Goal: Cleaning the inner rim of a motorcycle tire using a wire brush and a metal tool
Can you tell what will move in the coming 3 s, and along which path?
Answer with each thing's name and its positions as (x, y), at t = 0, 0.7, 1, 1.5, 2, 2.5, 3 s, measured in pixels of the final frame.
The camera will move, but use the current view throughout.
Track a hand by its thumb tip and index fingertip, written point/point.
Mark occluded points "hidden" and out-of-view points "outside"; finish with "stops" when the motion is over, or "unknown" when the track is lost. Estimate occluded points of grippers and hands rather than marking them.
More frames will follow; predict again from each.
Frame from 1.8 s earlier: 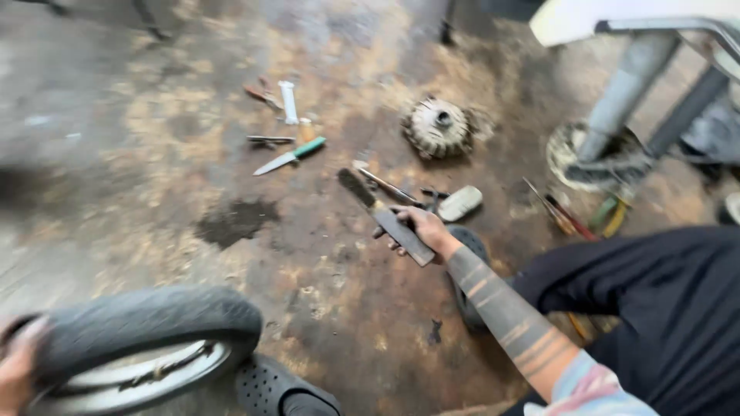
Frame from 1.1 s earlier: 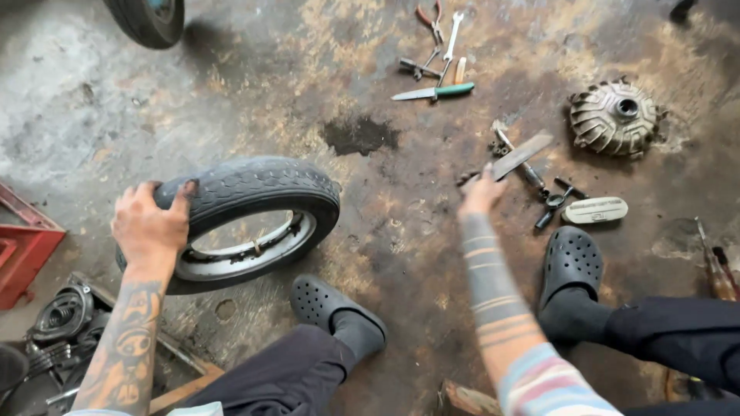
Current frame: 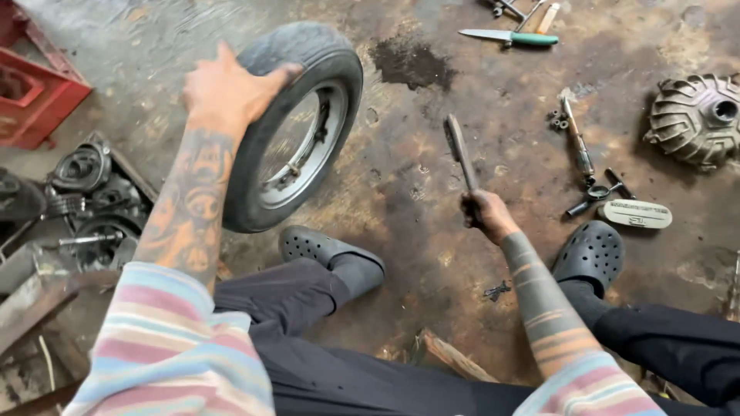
black tire with silver rim: (289, 129) (341, 154) (371, 142) (341, 144) (333, 135) (339, 137) (344, 133)
wooden wire brush: (465, 168) (450, 178) (468, 163) (423, 229) (414, 232) (408, 235) (381, 249)
left hand: (299, 66)/(213, 45) (337, 182)/(289, 123) (319, 143)/(293, 76) (305, 146)/(267, 97) (306, 145)/(265, 83) (311, 167)/(272, 95) (300, 162)/(269, 82)
right hand: (471, 192)/(466, 200) (451, 206)/(443, 218) (481, 215)/(476, 195) (450, 241)/(429, 219) (435, 249)/(420, 225) (431, 245)/(407, 223) (410, 268)/(393, 237)

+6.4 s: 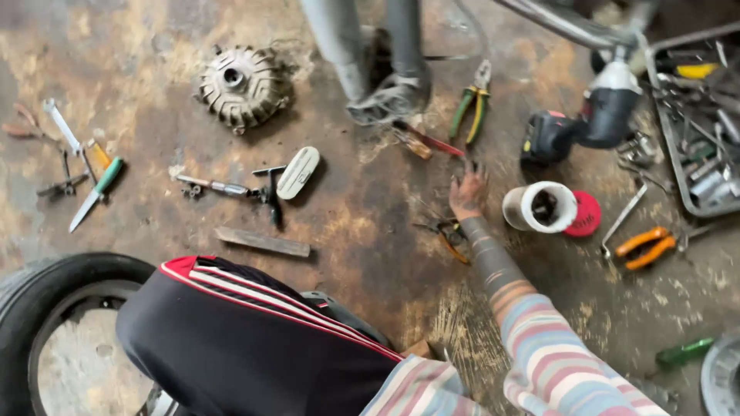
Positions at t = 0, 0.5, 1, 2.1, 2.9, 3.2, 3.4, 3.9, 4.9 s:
black tire with silver rim: hidden (79, 403) outside outside outside outside outside outside outside
small red-handled brush: (431, 141) (492, 137) hidden (223, 398) (244, 407) (245, 408) (247, 396) (247, 391) (239, 405)
right hand: (453, 174)/(464, 154) (501, 125)/(515, 121) (341, 251)/(321, 226) outside outside outside outside outside outside

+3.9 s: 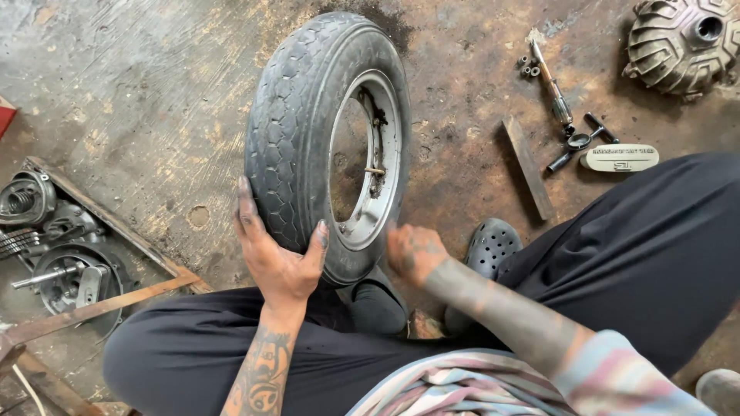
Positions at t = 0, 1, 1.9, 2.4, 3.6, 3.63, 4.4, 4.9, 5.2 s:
black tire with silver rim: (330, 148) (347, 131) (334, 127) (321, 129) (330, 133) (326, 133) (337, 132) (338, 122) (344, 129)
small red-handled brush: (391, 226) (376, 219) (360, 223) (409, 200) (414, 180) (413, 180) (413, 172) (410, 180) (408, 189)
left hand: (328, 223)/(252, 183) (314, 223)/(240, 176) (288, 199)/(220, 157) (268, 168)/(210, 141) (325, 181)/(246, 135) (324, 178)/(244, 133) (338, 177)/(257, 129) (348, 169)/(262, 127) (362, 167)/(275, 123)
right hand: (381, 246)/(392, 249) (381, 252)/(392, 248) (392, 248)/(388, 244) (428, 235)/(416, 222) (425, 205)/(433, 196) (421, 208)/(435, 202) (430, 190)/(434, 191) (411, 197)/(420, 205) (414, 212)/(422, 216)

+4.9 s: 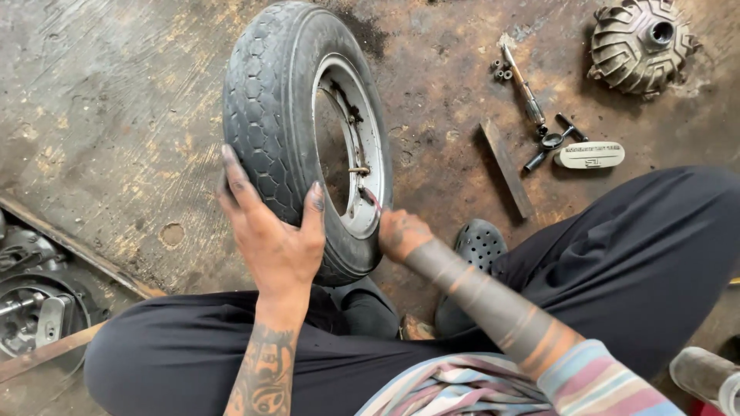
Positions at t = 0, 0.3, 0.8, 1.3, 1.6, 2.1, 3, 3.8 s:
black tire with silver rim: (309, 141) (315, 149) (315, 146) (314, 137) (314, 151) (320, 143) (336, 129) (342, 130)
small red-handled brush: (376, 202) (374, 211) (374, 195) (375, 191) (377, 211) (385, 205) (385, 200) (399, 174)
left hand: (319, 188)/(229, 146) (333, 186)/(243, 143) (335, 187)/(247, 143) (330, 181)/(241, 140) (322, 188)/(235, 146) (302, 181)/(231, 129) (322, 177)/(257, 104) (323, 173)/(258, 100)
right hand: (378, 218)/(387, 227) (382, 233)/(390, 237) (380, 208)/(386, 223) (382, 215)/(387, 227) (392, 221)/(398, 232) (417, 200)/(412, 201) (408, 193)/(402, 189) (419, 175)/(414, 169)

